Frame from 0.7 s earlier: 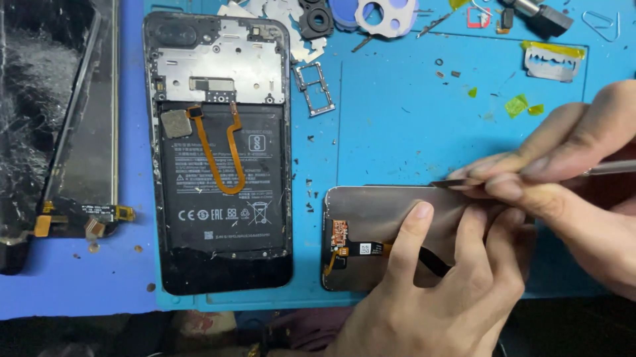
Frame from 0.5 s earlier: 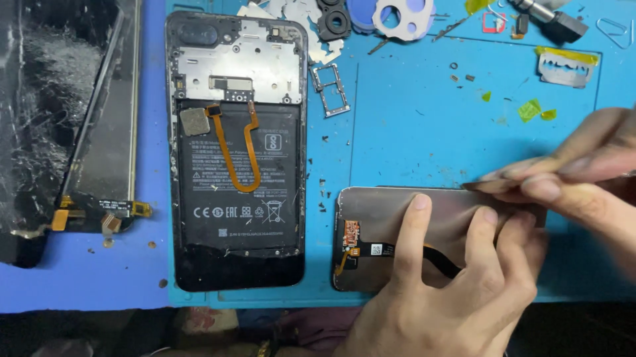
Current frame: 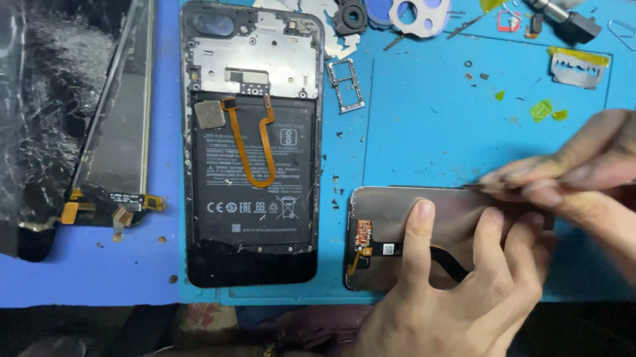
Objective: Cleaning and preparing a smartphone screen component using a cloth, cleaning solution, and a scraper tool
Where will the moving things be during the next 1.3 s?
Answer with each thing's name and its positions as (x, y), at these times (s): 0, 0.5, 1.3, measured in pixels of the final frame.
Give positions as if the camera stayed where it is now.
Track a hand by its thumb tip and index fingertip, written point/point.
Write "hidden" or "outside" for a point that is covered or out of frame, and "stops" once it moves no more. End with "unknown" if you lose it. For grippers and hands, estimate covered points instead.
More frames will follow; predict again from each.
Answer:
thin metal scraper tool: (570, 180) (527, 175) (547, 174)
left hand: (526, 264)/(533, 221) (516, 272)/(520, 231) (523, 265)/(534, 220)
right hand: (520, 184)/(496, 187) (502, 173)/(511, 192) (522, 176)/(498, 178)

